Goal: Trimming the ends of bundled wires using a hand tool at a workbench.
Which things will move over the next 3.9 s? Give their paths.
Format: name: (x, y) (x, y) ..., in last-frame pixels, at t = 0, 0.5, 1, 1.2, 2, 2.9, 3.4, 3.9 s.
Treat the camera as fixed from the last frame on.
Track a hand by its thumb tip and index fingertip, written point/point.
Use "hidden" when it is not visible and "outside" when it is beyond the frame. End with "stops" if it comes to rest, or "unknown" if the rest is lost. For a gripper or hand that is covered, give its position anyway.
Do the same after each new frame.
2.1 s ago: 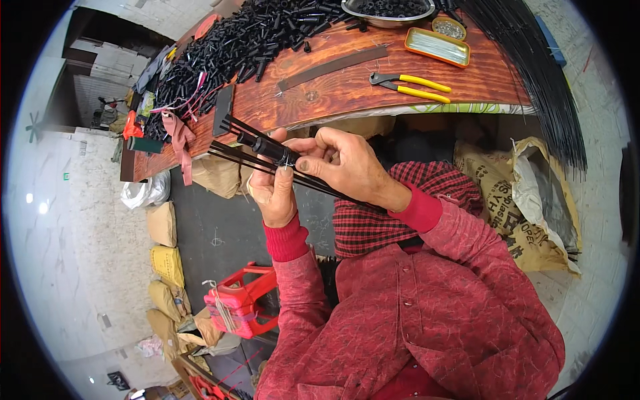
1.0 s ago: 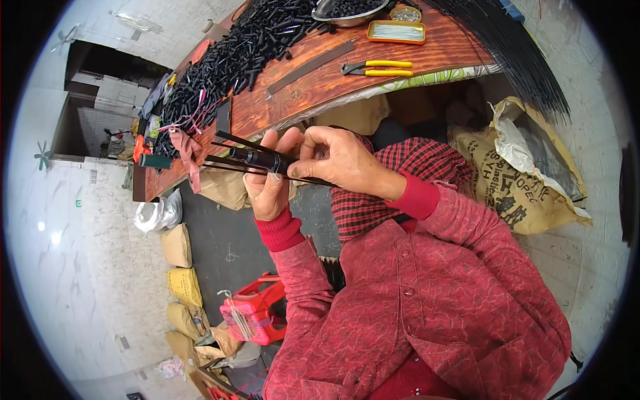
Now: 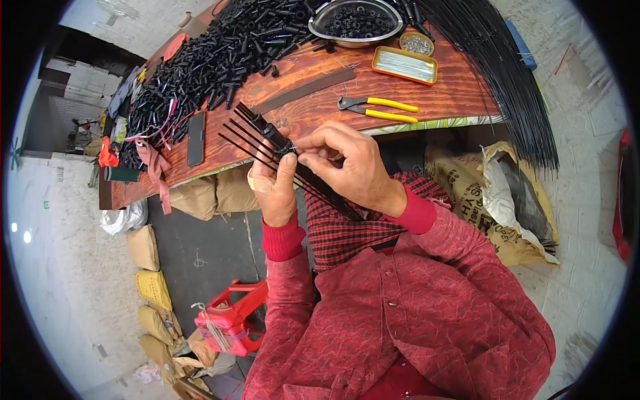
yellow-handled end-cutting pliers: (375, 108) (375, 108) (369, 107) (371, 107) (355, 143) (354, 142) (357, 139) (358, 138)
left hand: (290, 154)/(280, 132) (291, 143)/(281, 129) (293, 145)/(282, 124) (298, 145)/(288, 120) (299, 150)/(297, 127) (303, 157)/(301, 145) (308, 156)/(304, 142) (308, 154)/(302, 141)
right hand: (307, 158)/(307, 145) (301, 140)/(309, 136) (375, 123)/(378, 110) (388, 120)/(391, 106) (364, 151)/(380, 161) (368, 160)/(369, 152) (375, 155)/(369, 137) (379, 152)/(372, 135)

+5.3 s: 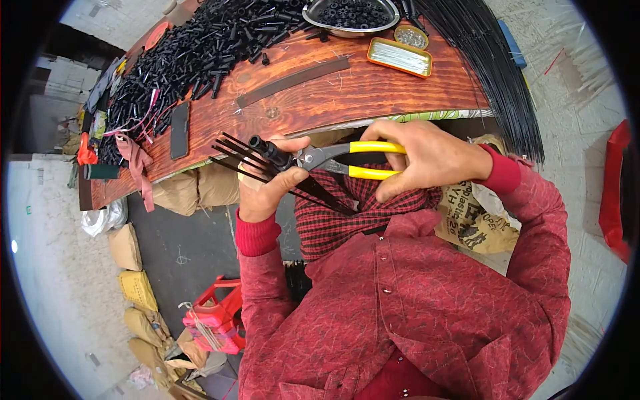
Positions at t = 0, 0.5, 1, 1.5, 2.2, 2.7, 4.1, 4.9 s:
bundle of black umbrella ribs with plastic hub: (287, 172) (286, 174) (286, 172) (285, 173) (287, 169) (288, 169) (276, 154) (285, 156)
yellow-handled end-cutting pliers: (355, 159) (354, 167) (353, 167) (354, 167) (351, 158) (358, 159) (339, 142) (339, 143)
left hand: (309, 174)/(300, 141) (304, 180)/(298, 145) (301, 180)/(296, 144) (300, 181)/(300, 142) (301, 171)/(298, 137) (302, 173)/(302, 133) (251, 144)/(261, 114) (280, 147)/(279, 124)
right hand: (385, 194)/(380, 157) (375, 151)/(396, 192) (378, 135)/(399, 193) (375, 139)/(388, 197) (366, 170)/(375, 185) (368, 168)/(383, 189) (346, 150)/(345, 165) (350, 155)/(356, 168)

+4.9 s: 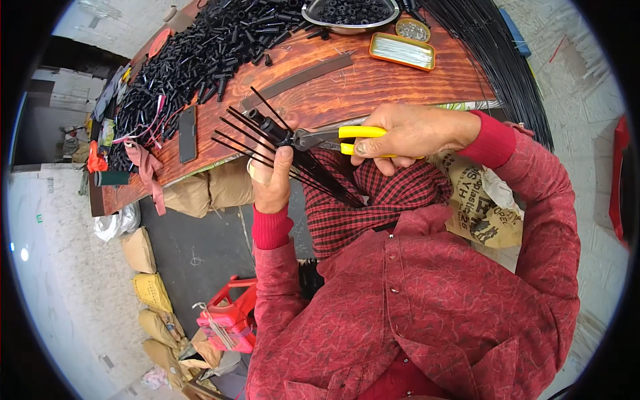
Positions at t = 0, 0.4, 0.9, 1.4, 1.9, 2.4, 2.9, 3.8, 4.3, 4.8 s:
bundle of black umbrella ribs with plastic hub: (292, 155) (297, 152) (298, 152) (300, 151) (299, 148) (299, 148) (300, 148) (307, 153) (308, 154) (299, 153)
yellow-handled end-cutting pliers: (345, 140) (350, 134) (403, 107) (415, 32) (412, 37) (405, 38) (411, 37) (336, 112) (341, 110) (340, 136)
right hand: (356, 152)/(363, 164) (362, 147)/(370, 160) (395, 132)/(397, 133) (425, 39)/(422, 31) (422, 38)/(416, 33) (411, 40)/(407, 34) (415, 38)/(410, 29) (321, 136)/(324, 136) (322, 131)/(323, 137) (327, 142)/(326, 130)

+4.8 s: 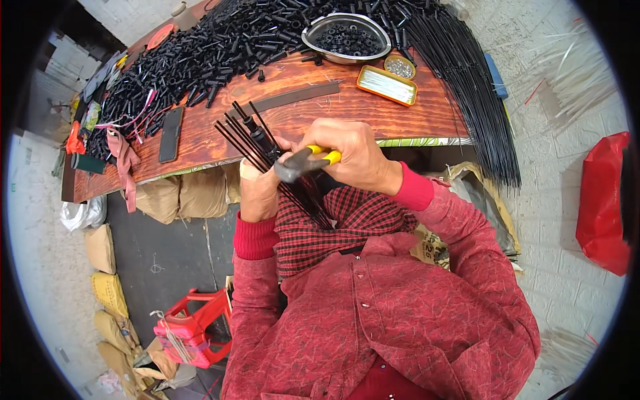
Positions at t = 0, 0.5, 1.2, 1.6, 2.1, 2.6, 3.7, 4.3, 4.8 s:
bundle of black umbrella ribs with plastic hub: (280, 166) (278, 167) (287, 161) (287, 162) (287, 162) (287, 163) (289, 161) (294, 156) (291, 155)
yellow-handled end-cutting pliers: (321, 155) (326, 154) (317, 134) (317, 135) (318, 135) (317, 134) (313, 149) (312, 135) (316, 121)
left hand: (291, 154)/(285, 144) (291, 152)/(278, 137) (295, 154)/(286, 128) stops
right hand: (308, 159)/(309, 148) (313, 155)/(311, 145) (298, 143)/(295, 140) (295, 142)/(294, 142) (297, 144)/(292, 140) (296, 143)/(292, 141) (297, 146)/(307, 140) (304, 136)/(315, 131) (296, 133)/(305, 145)

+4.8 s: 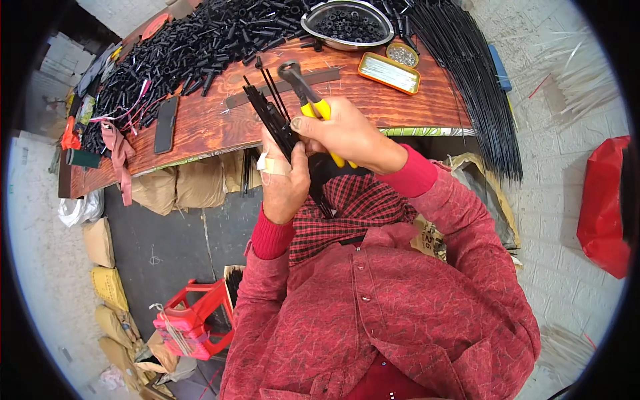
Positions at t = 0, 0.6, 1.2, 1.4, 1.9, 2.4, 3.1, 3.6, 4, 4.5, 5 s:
bundle of black umbrella ribs with plastic hub: (290, 145) (279, 152) (273, 149) (271, 149) (283, 154) (283, 155) (274, 161) (266, 162) (264, 170) (268, 165) (263, 159)
yellow-handled end-cutting pliers: (316, 109) (345, 98) (361, 80) (369, 89) (338, 153) (342, 151) (325, 163) (311, 168) (316, 197) (314, 219) (359, 96)
left hand: (298, 145)/(285, 117) (285, 141)/(280, 115) (267, 132)/(272, 113) (266, 134)/(271, 117) (282, 143)/(288, 128) (287, 150)/(287, 133) (274, 153)/(273, 133) (260, 146)/(264, 132) (255, 169)/(263, 147) (252, 174)/(274, 151) (245, 142)/(249, 124)
right hand: (295, 121)/(305, 134) (336, 105)/(343, 103) (348, 84)/(358, 89) (352, 93)/(356, 104) (331, 163)/(328, 171) (334, 162)/(340, 173) (312, 166)/(322, 188) (297, 169)/(304, 188) (302, 184)/(310, 223) (306, 192)/(316, 233) (352, 103)/(359, 101)

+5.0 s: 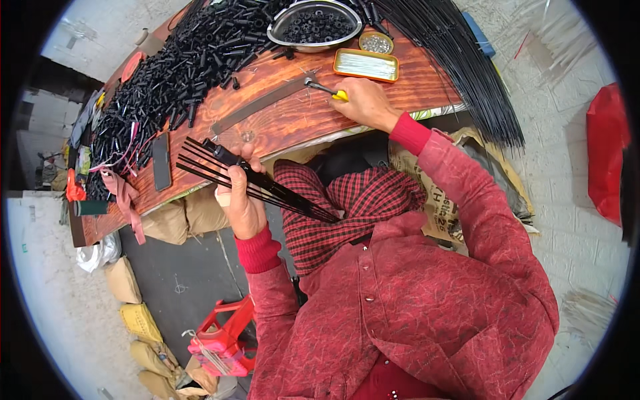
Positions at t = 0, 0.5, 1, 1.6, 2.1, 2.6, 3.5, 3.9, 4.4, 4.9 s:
bundle of black umbrella ribs with plastic hub: (254, 181) (258, 176) (269, 171) (270, 174) (269, 174) (270, 172) (272, 173) stops
yellow-handled end-cutting pliers: (339, 95) (325, 98) (297, 128) (299, 151) (298, 156) (300, 141) (296, 138) (299, 139) (315, 142) (327, 149)
left hand: (232, 169)/(234, 150) (240, 163)/(243, 144) (260, 159)/(257, 137) (272, 160)/(263, 139) (271, 163)/(261, 139) (271, 165)/(261, 139) (264, 163)/(258, 138) (268, 163)/(256, 138) (268, 161)/(260, 136) (271, 158)/(264, 135)
right hand: (333, 103)/(340, 100) (326, 101)/(331, 93) (282, 141)/(286, 131) (289, 150)/(288, 141) (290, 158)/(285, 148) (282, 156)/(284, 144) (274, 148)/(280, 154) (276, 150)/(285, 153) (293, 150)/(301, 163) (312, 161)/(322, 170)

